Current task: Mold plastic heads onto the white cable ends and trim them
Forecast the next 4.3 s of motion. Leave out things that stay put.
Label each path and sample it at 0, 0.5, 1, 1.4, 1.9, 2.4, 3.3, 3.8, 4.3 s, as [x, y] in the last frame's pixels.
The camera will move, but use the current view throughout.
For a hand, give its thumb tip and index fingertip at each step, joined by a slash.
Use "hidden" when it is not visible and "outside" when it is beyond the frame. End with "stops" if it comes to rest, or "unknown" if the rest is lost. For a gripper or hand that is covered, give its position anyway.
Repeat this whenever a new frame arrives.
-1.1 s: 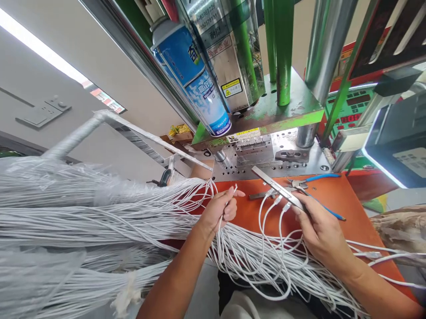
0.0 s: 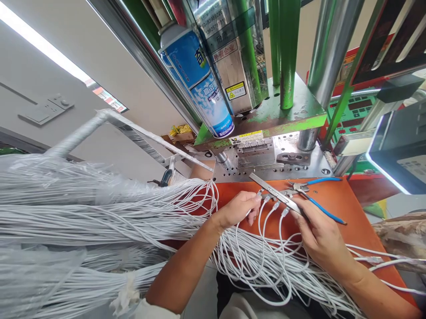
metal jig bar with connector pegs: [277, 194] [274, 195] [270, 195] [277, 157] hidden hidden hidden hidden hidden
bunch of four white cables: [272, 225] [268, 225] [264, 226] [273, 185] [258, 167] [259, 171] [253, 174] stops
left hand: [265, 196]/[254, 211] [261, 198]/[248, 209] [260, 196]/[253, 207] [301, 235]/[281, 204] [268, 161]/[268, 161] [245, 154]/[247, 157] [239, 152]/[238, 161] [240, 154]/[241, 161] [241, 154]/[243, 161]
right hand: [294, 214]/[288, 201] [291, 217]/[284, 202] [291, 216]/[282, 203] [291, 163]/[286, 161] unknown

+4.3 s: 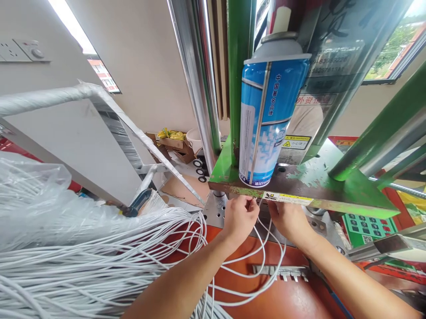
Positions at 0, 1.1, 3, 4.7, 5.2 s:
bunch of four white cables: [266, 235] [265, 239] [267, 253] [267, 238] [267, 238]
left hand: [253, 201]/[254, 211] [256, 204]/[258, 202] [271, 211]/[272, 199] unknown

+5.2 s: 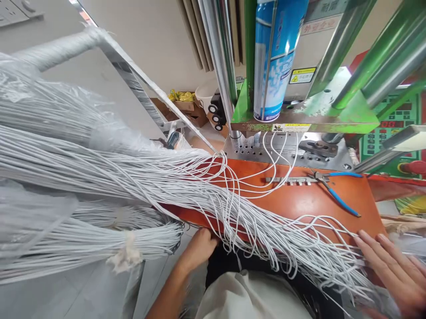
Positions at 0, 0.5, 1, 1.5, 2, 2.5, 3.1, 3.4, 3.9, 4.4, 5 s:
metal jig bar with connector pegs: [293, 180] [293, 180] [293, 180] [293, 180] [293, 180] [293, 180] [293, 180] [294, 180] [301, 194] [303, 193] [313, 192]
blue-handled cutting pliers: [333, 184] [333, 184] [333, 184] [333, 184] [333, 184] [333, 184] [359, 178] [375, 178] stops
bunch of four white cables: [276, 159] [276, 159] [236, 145] [256, 150] stops
bunch of four white cables: hidden hidden [272, 212] [324, 242] [317, 290] [303, 248] [278, 206] [280, 208] [283, 215] [288, 216] [290, 207]

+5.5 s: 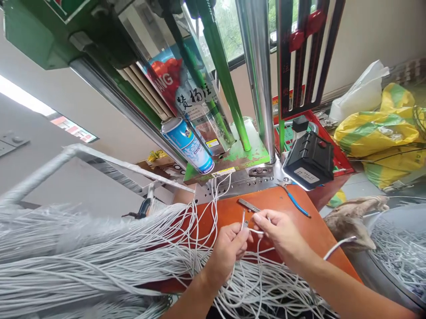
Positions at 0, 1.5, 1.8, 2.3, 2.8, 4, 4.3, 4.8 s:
metal jig bar with connector pegs: [254, 209] [260, 212] [265, 213] [267, 216] [267, 217] [264, 215] stops
bunch of four white cables: [245, 241] [257, 239] [254, 242] [256, 248] [257, 248] [261, 246] [261, 248] [256, 243]
left hand: [248, 228]/[249, 241] [263, 219]/[263, 229] [258, 217]/[258, 225] [267, 221]/[266, 231] [266, 221]/[266, 229] [258, 217]/[258, 228] [258, 218]/[259, 228] [231, 207]/[240, 216]
right hand: [256, 210]/[256, 219] [269, 228]/[274, 227] [280, 223]/[278, 222] [280, 228]/[278, 228] [280, 230]/[280, 232] [280, 228]/[274, 224] [279, 233]/[274, 228] [281, 226]/[275, 220]

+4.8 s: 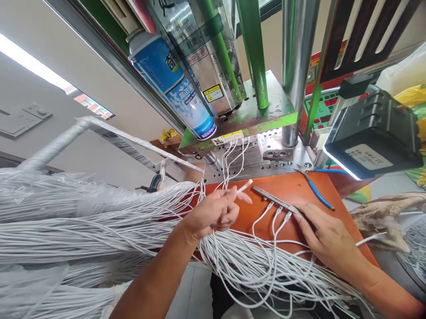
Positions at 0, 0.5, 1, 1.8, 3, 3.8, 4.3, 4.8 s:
metal jig bar with connector pegs: hidden hidden hidden hidden hidden [291, 191] [271, 186] [271, 186]
bunch of four white cables: [230, 165] [230, 165] [230, 165] [222, 156] [214, 173] [222, 255] [252, 235] [272, 222]
left hand: [242, 191]/[251, 201] [257, 199]/[258, 206] [264, 202]/[261, 214] [239, 166]/[224, 152] [234, 150]/[233, 156] [242, 243]/[249, 255] [232, 227]/[238, 236] [240, 215]/[253, 213]
right hand: [296, 217]/[290, 210] [296, 218]/[290, 211] [292, 225]/[284, 214] [228, 142]/[230, 135] unknown

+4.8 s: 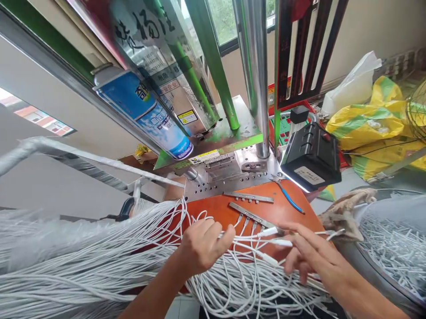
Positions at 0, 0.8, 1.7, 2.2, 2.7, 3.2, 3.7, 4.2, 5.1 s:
metal jig bar with connector pegs: [256, 219] [256, 219] [242, 182] hidden hidden hidden hidden hidden hidden
bunch of four white cables: [248, 239] [133, 216] hidden hidden hidden hidden hidden hidden hidden
bunch of four white cables: [248, 230] [248, 230] [246, 215] [226, 189] [226, 188] [230, 190] [229, 197] [230, 201] [216, 192]
left hand: [222, 233]/[234, 230] [158, 203]/[150, 190] [266, 266]/[257, 254] [235, 178]/[238, 181] [217, 185]/[225, 178] [214, 177]/[219, 168] [219, 176]/[221, 165] [219, 175]/[222, 171] [191, 198]/[193, 189]
right hand: [297, 234]/[282, 227] [285, 226]/[279, 217] [259, 186]/[257, 184] unknown

